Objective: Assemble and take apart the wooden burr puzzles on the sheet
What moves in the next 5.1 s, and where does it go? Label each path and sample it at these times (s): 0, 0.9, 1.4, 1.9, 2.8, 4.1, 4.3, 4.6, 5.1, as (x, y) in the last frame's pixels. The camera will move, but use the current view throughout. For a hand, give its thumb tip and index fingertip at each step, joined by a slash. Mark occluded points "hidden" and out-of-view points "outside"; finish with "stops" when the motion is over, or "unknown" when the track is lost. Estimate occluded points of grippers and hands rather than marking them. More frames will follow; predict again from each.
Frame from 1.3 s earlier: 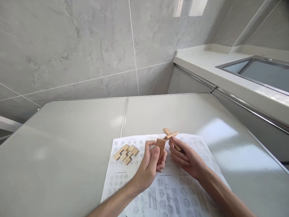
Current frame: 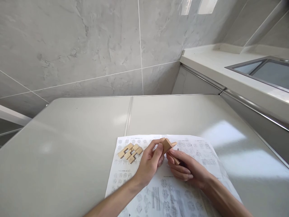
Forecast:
brown wooden cross puzzle: (172, 151) (171, 157) (171, 158) (170, 158) (179, 134) (200, 131) stops
brown slotted wooden slat: (166, 145) (174, 152) (175, 155) (175, 155) (182, 138) (205, 134) stops
pale notched wooden bar: (125, 150) (125, 150) (125, 150) (125, 150) (125, 150) (125, 150) (125, 150) (124, 150) (137, 158)
pale notched wooden bar: (131, 151) (131, 151) (131, 151) (131, 151) (131, 151) (131, 151) (131, 151) (131, 151) (143, 157)
left hand: (162, 143)/(169, 146) (166, 146)/(164, 156) (164, 148)/(164, 150) (165, 147)/(163, 149) (160, 141)/(158, 141) (168, 157)/(171, 158) (150, 152)/(150, 144) (130, 164)/(123, 145) (144, 164)/(141, 148)
right hand: (169, 149)/(174, 164) (175, 166)/(178, 181) (175, 172)/(177, 185) (176, 174)/(174, 184) (176, 142)/(171, 149) (192, 130)/(196, 138) (188, 132)/(193, 141) (176, 138)/(179, 146) (159, 164)/(157, 153)

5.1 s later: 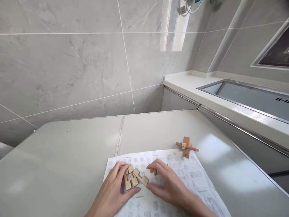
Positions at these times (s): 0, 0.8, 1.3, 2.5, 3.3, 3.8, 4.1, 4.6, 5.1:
pale notched wooden bar: (128, 180) (138, 171) (141, 177) (137, 173) (132, 165) (137, 171) (139, 175) (142, 178) (142, 178)
pale notched wooden bar: (133, 177) (147, 166) (141, 174) (137, 167) (131, 161) (136, 166) (137, 170) (139, 173) (139, 174)
pale notched wooden bar marked 2: (141, 177) hidden hidden hidden (144, 177) (147, 174) (147, 176) stops
left hand: (136, 187)/(133, 168) (145, 185)/(141, 160) (149, 195)/(143, 165) (146, 188)/(137, 165) (137, 172)/(128, 158) (143, 179)/(135, 162) (144, 184)/(139, 163) (146, 187)/(141, 166) (147, 189)/(142, 167)
right hand: (151, 185)/(148, 173) (155, 168)/(149, 172) (148, 181)/(148, 179) (150, 180)/(149, 172) (151, 184)/(143, 175) (150, 176)/(147, 174) (151, 176)/(147, 175) (153, 177)/(146, 176) (152, 180)/(145, 176)

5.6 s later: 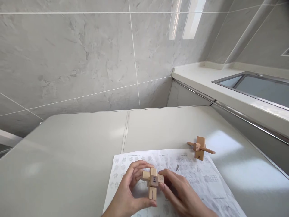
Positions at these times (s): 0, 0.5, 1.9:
pale notched wooden bar: (153, 184) (155, 190) (185, 147)
pale notched wooden bar: (151, 177) (151, 186) (186, 148)
pale notched wooden bar marked 2: (154, 180) (157, 189) (186, 151)
left hand: (159, 207)/(147, 166) (161, 216)/(150, 173) (124, 152)/(124, 152)
right hand: (159, 183)/(159, 189) (161, 183)/(168, 203) (169, 159)/(173, 170)

